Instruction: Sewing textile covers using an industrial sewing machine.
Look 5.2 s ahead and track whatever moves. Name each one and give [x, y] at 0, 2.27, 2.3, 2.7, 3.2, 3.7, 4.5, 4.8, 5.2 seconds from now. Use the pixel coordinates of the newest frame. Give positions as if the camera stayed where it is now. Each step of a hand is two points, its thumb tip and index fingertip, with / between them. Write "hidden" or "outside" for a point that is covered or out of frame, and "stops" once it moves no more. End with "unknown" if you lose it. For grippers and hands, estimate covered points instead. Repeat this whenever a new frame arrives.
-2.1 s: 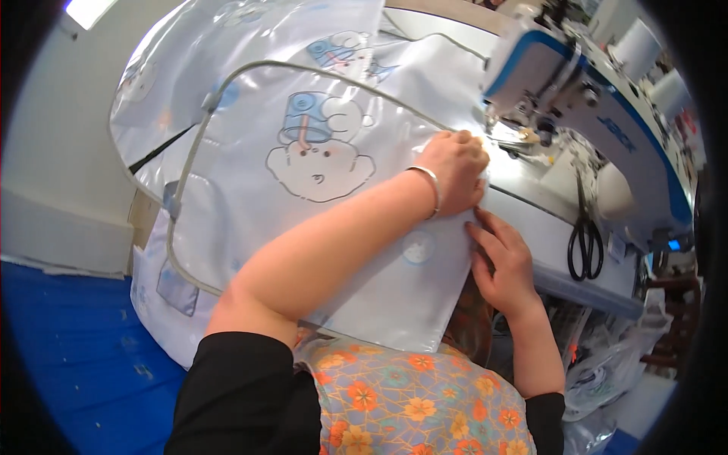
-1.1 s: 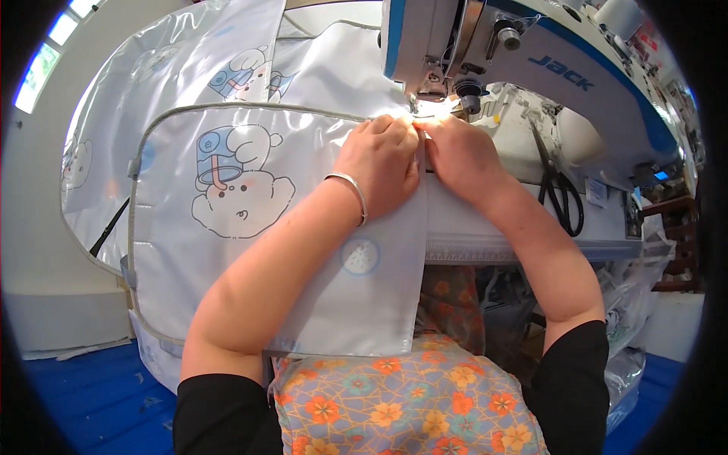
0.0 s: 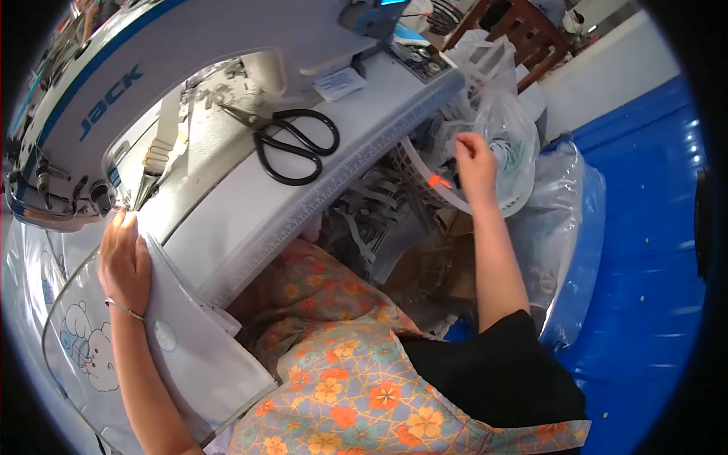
pale lavender cover with puppy print: [97, 353] [105, 341] [103, 339] [95, 336] [82, 346] [87, 345] [85, 331] [83, 351] [87, 341]
long gray strap loop: [452, 132] [109, 297] [109, 295] [110, 291] [99, 288] [87, 285] [90, 278] [91, 310] [91, 310]
left hand: [133, 245]/[131, 219] [152, 236]/[148, 224] [152, 236]/[148, 224] [147, 232]/[144, 223] [125, 260]/[125, 256] [149, 275]/[149, 261] [148, 248]/[143, 235] [170, 331]/[157, 296] [174, 330]/[171, 323]
right hand: [448, 146]/[448, 141] [166, 206]/[161, 204] [166, 208]/[161, 206] [193, 245]/[181, 240] [199, 319]/[186, 317] [260, 355]/[252, 359] [218, 300]/[199, 299] [172, 298]/[161, 287] [277, 348]/[265, 351]

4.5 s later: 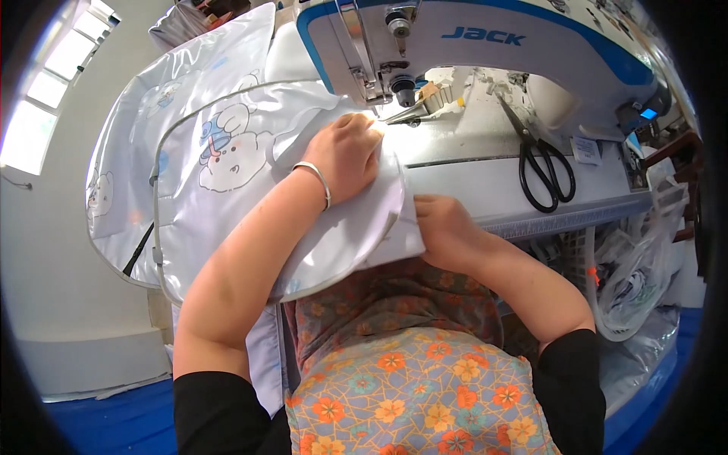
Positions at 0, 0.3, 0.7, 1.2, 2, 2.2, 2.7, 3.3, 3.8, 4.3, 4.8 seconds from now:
pale lavender cover with puppy print: [245, 171] [239, 182] [243, 179] [247, 184] [250, 176] [251, 166] [245, 141] [255, 158] [246, 144] [240, 148] [251, 150]
long gray strap loop: [291, 136] [292, 159] [292, 159] [329, 116] [334, 150] [335, 137] [331, 105] [320, 105] [320, 105] [320, 105] hidden
left hand: [369, 157]/[370, 143] [365, 234]/[374, 198] [354, 234]/[349, 228] [358, 173]/[343, 133] [385, 194]/[386, 160] [378, 182]/[384, 152] [360, 144]/[364, 140] [373, 179]/[384, 150] [364, 160]/[376, 141] [344, 157]/[355, 102] [378, 152]/[382, 141]
right hand: [406, 240]/[392, 228] [388, 210]/[371, 195] [412, 311]/[400, 307] [393, 287]/[374, 269] [402, 281]/[385, 277] [400, 271]/[383, 260] [386, 220]/[374, 205] [416, 258]/[401, 249] [410, 241]/[388, 228] [383, 141]/[366, 131] [391, 135]/[403, 139]

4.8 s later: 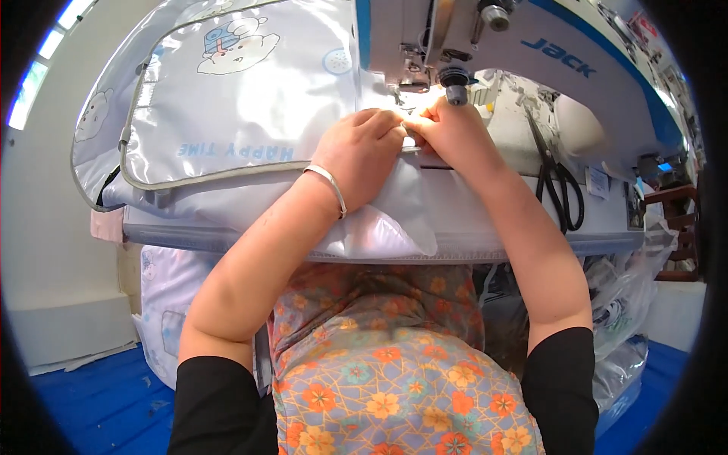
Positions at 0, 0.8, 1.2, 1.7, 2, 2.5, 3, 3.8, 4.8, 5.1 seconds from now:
pale lavender cover with puppy print: [245, 119] [247, 118] [248, 111] [237, 101] [235, 93] [253, 111] [249, 109] [237, 96] [218, 97] [232, 96]
left hand: [392, 144]/[399, 132] [390, 153]/[401, 139] [386, 159]/[399, 142] [373, 143]/[389, 127] [377, 140]/[385, 123] [340, 269]/[359, 238] [328, 243]/[347, 211] [309, 173]/[324, 147] [329, 166]/[336, 126] [212, 122]/[212, 95]
right hand: [407, 126]/[418, 133] [423, 158]/[420, 148] [423, 161]/[409, 147] [417, 158]/[400, 138] [418, 160]/[402, 140] [429, 173]/[412, 161] [421, 166]/[403, 153] [407, 170]/[389, 150] [412, 154]/[396, 138] [339, 131]/[347, 122]

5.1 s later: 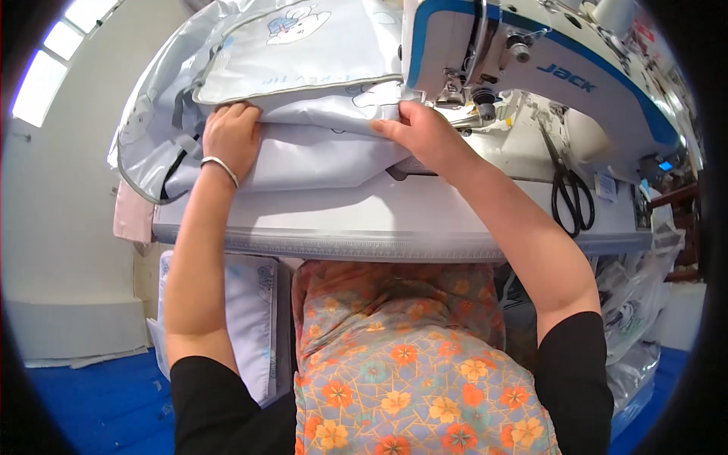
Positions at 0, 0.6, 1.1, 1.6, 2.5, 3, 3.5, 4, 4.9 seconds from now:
pale lavender cover with puppy print: [279, 102] [282, 138] [286, 149] [285, 135] [282, 121] [277, 110] [274, 102] [243, 108] [293, 99]
left hand: [256, 126]/[256, 101] [361, 299]/[374, 283] [423, 196]/[427, 162] [432, 168]/[420, 152] [408, 159]/[410, 148] [390, 135]/[397, 131] [370, 178]/[387, 144] [299, 203]/[297, 193] [282, 119]/[287, 67]
right hand: [380, 140]/[385, 133] [424, 229]/[420, 214] [446, 240]/[435, 227] [463, 205]/[456, 197] [452, 168]/[451, 161] [435, 164]/[429, 158] [393, 135]/[395, 104] [309, 97]/[319, 96] [439, 146]/[474, 110]

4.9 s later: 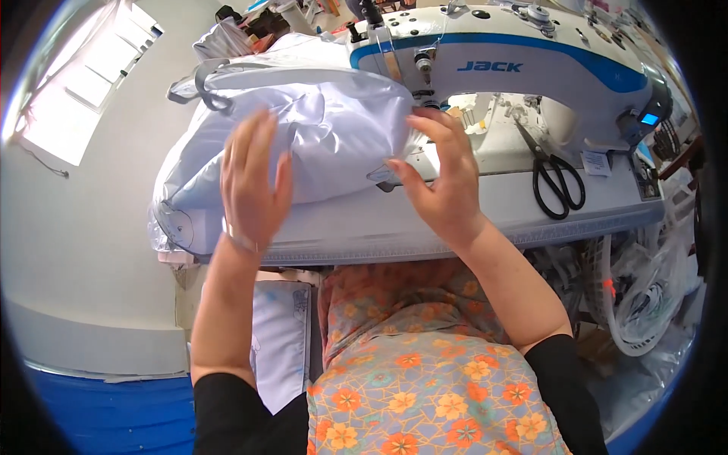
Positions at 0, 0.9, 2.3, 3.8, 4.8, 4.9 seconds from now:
pale lavender cover with puppy print: [284, 142] [285, 225] [312, 222] [303, 231] [294, 195] [293, 194]
left hand: [284, 157]/[278, 120] [361, 373]/[366, 359] [372, 159]/[367, 149] [279, 182]/[279, 179] [277, 42]/[280, 36] [281, 46]/[283, 36]
right hand: [399, 158]/[416, 123] [410, 308]/[412, 304] [429, 301]/[417, 293] [429, 298]/[416, 289] [431, 209]/[411, 191] [431, 213]/[411, 193]

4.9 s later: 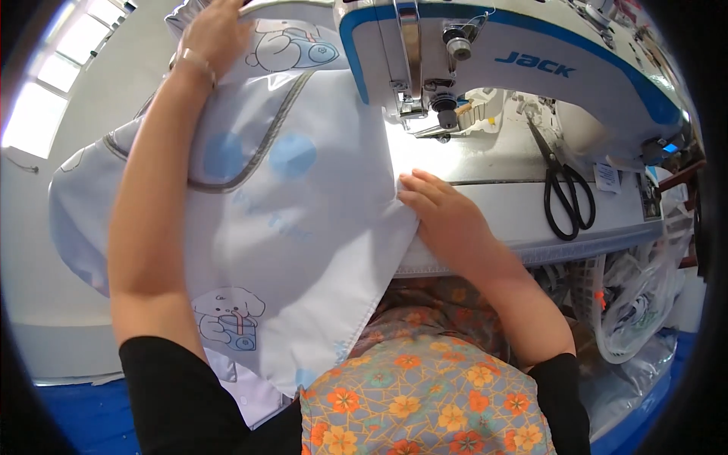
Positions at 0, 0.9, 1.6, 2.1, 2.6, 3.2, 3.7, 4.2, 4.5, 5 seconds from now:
pale lavender cover with puppy print: [262, 193] [261, 219] [262, 201] [257, 207] [246, 193] [281, 215] [266, 214] stops
short gray tab with black buckle: hidden hidden hidden hidden hidden [618, 289] [448, 250] [432, 250] [434, 241] [416, 173]
left hand: [249, 12]/[253, 1] [404, 208]/[402, 187] [409, 188]/[408, 164] [371, 178]/[380, 156] [352, 181]/[364, 159] [425, 236]/[447, 217] [431, 241]/[445, 235] [422, 233]/[439, 233] [431, 241]/[442, 241] [404, 175]/[407, 169]
right hand: [424, 218]/[402, 195] [393, 334]/[381, 323] [413, 292]/[392, 282] [423, 306]/[408, 287] [603, 293]/[605, 287] [624, 289]/[623, 290] [448, 264]/[449, 254] [452, 249]/[451, 251] [448, 236]/[454, 236] [427, 165]/[430, 166]

